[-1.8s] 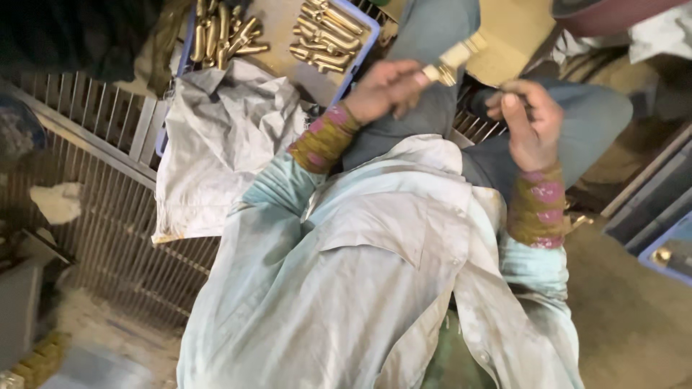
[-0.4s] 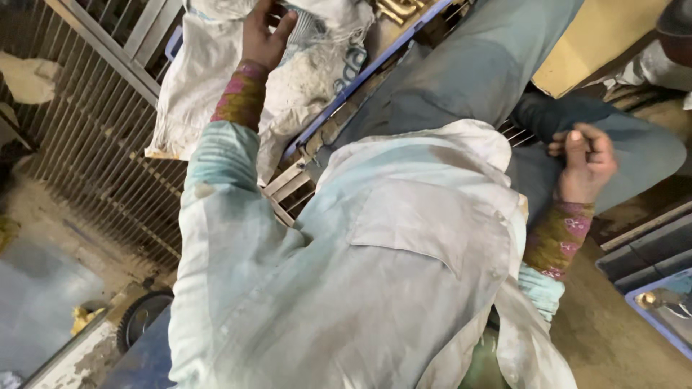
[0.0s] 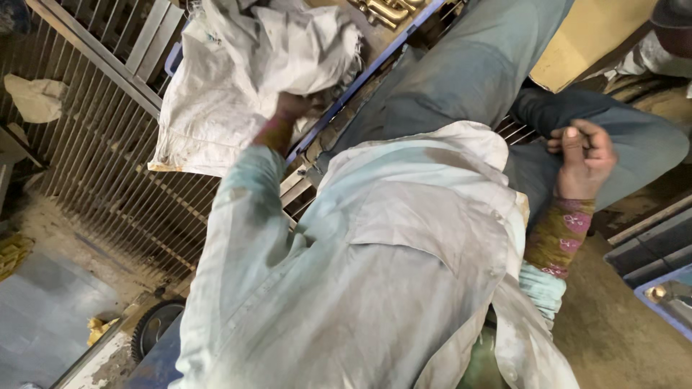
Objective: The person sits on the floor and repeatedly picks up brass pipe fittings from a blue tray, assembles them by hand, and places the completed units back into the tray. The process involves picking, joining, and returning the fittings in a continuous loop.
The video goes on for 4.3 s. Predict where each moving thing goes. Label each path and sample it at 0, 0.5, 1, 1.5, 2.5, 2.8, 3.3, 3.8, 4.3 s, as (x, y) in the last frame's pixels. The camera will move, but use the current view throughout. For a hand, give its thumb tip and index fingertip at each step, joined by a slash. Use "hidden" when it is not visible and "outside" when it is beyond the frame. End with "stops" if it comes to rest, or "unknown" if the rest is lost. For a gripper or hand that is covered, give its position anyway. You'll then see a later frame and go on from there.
curved brass tap fitting: hidden (275, 105) (275, 105) (313, 97) (537, 48) outside outside outside outside
white woven sack: (251, 84) (251, 91) (268, 97) (270, 94) (574, 139) stops
left hand: (321, 78)/(321, 66) (280, 125)/(275, 119) (308, 149)/(306, 158) (305, 115)/(302, 108) (465, 64)/(491, 31) (600, 119)/(643, 93) (636, 148)/(681, 112) (655, 149)/outside (655, 139)/outside
right hand: (572, 127)/(574, 123) (569, 124)/(571, 119) (565, 125)/(566, 124) (569, 121)/(572, 118) (549, 140)/(548, 128) (551, 179)/(528, 156) (578, 211)/(551, 176) (582, 210)/(554, 183) (569, 198)/(551, 181)

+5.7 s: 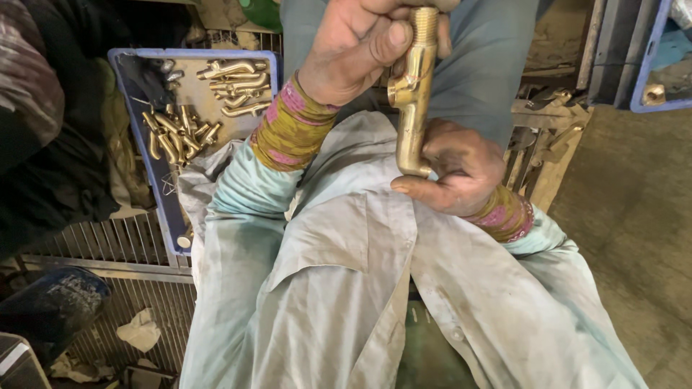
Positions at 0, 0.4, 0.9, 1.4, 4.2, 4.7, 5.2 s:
curved brass tap fitting: (416, 95) (412, 94) (416, 98) (412, 101) (430, 25) (435, 21) (424, 22)
left hand: (398, 31)/(436, 15) (393, 36)/(430, 14) (396, 43)/(433, 22) (394, 47)/(433, 27) (410, 13)/(417, 22) (416, 12)/(422, 14) (416, 6)/(416, 24)
right hand: (396, 187)/(429, 149) (402, 185)/(429, 148) (410, 187)/(434, 150) (403, 191)/(427, 154) unknown

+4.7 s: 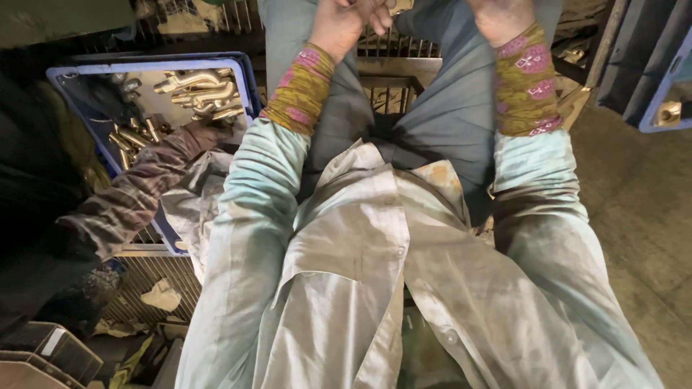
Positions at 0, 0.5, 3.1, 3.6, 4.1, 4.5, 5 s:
curved brass tap fitting: (402, 5) (392, 4) outside outside outside (417, 59) (391, 131)
left hand: outside outside/(383, 8) outside outside outside (395, 73)/(395, 39) (376, 164)/(358, 117)

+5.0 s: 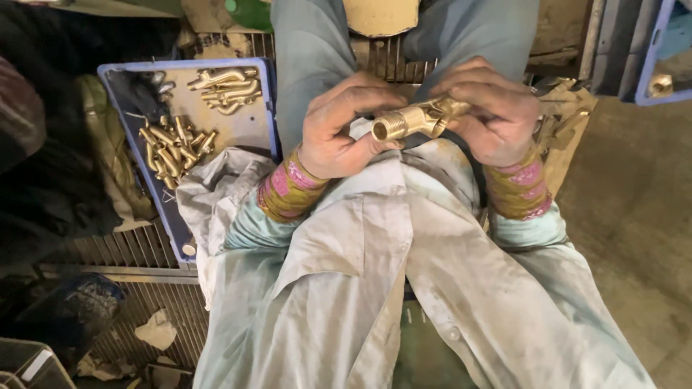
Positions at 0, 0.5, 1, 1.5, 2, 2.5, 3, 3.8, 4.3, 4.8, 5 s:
curved brass tap fitting: (419, 118) (417, 135) (419, 138) (424, 139) (415, 137) (396, 101) (403, 119) (382, 56) (389, 6) outside outside
left hand: (405, 142)/(395, 99) (396, 154)/(381, 114) (392, 147)/(382, 111) (395, 148)/(385, 113) (396, 161)/(384, 127) (386, 135)/(393, 75) (367, 129)/(406, 101) (359, 76)/(347, 47) (368, 15)/outside (373, 2)/outside (378, 2)/outside
right hand: (440, 119)/(450, 91) (444, 138)/(469, 124) (462, 140)/(476, 134) (451, 149)/(476, 128) (453, 149)/(453, 109) (405, 159)/(431, 131) (446, 136)/(450, 84) (437, 58)/(435, 41) (442, 20)/(428, 17) (447, 4)/(430, 15) (448, 3)/(429, 17)

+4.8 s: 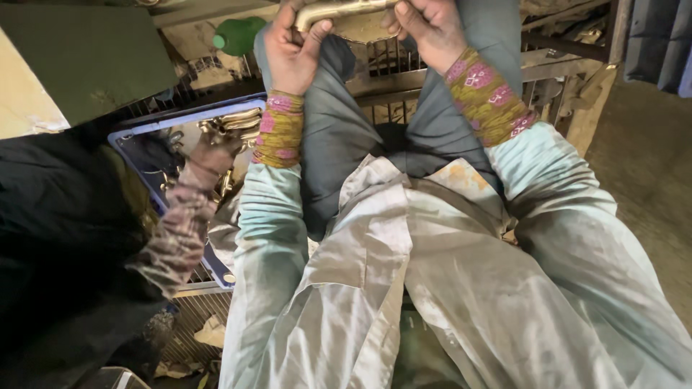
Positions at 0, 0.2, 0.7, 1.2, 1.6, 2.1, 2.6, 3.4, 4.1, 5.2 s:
curved brass tap fitting: (346, 9) (349, 11) (353, 12) (345, 59) (322, 115) (319, 123) (233, 141) (266, 186) stops
white woven sack: (224, 232) (224, 232) (224, 232) (224, 232) (224, 232) (224, 232) (224, 232) (224, 232) (273, 271) (283, 265)
left hand: (329, 24)/(316, 5) (333, 23)/(319, 5) (337, 24)/(325, 5) (317, 63)/(315, 38) (287, 130)/(286, 77) (311, 144)/(310, 93) (245, 136)/(245, 128) (267, 206)/(262, 198) (277, 233)/(272, 228) (157, 334)/(160, 330)
right hand: (400, 8)/(389, 21) (401, 7)/(388, 23) (404, 2)/(390, 22) (408, 73)/(404, 80) (384, 165)/(396, 135) (349, 177)/(367, 154) (368, 136)/(376, 129) (373, 120)/(379, 114) (380, 128)/(383, 120) (381, 124)/(383, 118)

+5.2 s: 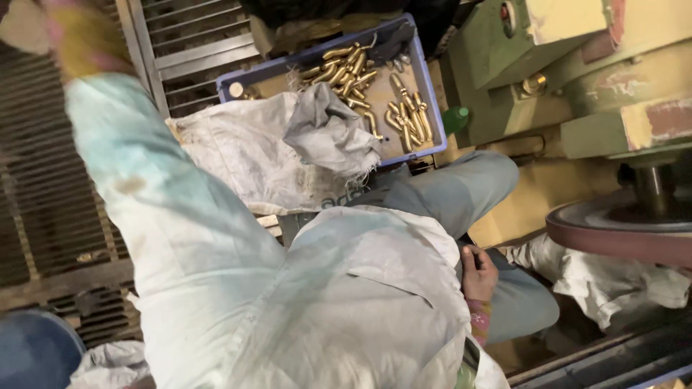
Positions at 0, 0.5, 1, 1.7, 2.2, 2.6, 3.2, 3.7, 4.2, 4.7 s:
white woven sack: (281, 149) (272, 151) (276, 147) (173, 117) (203, 139) (184, 150) (236, 178) (215, 131) stops
left hand: outside (297, 129)/(289, 129) (341, 137)/(304, 121) (175, 83)/(172, 73) (263, 215)/(279, 215) (250, 134)/(230, 140) (239, 148)/(226, 155) (250, 158)/(226, 153) (360, 160)/(355, 127) (388, 173)/(385, 175)
right hand: (466, 247)/(466, 246) (466, 243)/(467, 241) (461, 243)/(462, 240) (461, 244)/(464, 243) (455, 242)/(458, 240) (457, 240)/(461, 239) (452, 244)/(453, 243) stops

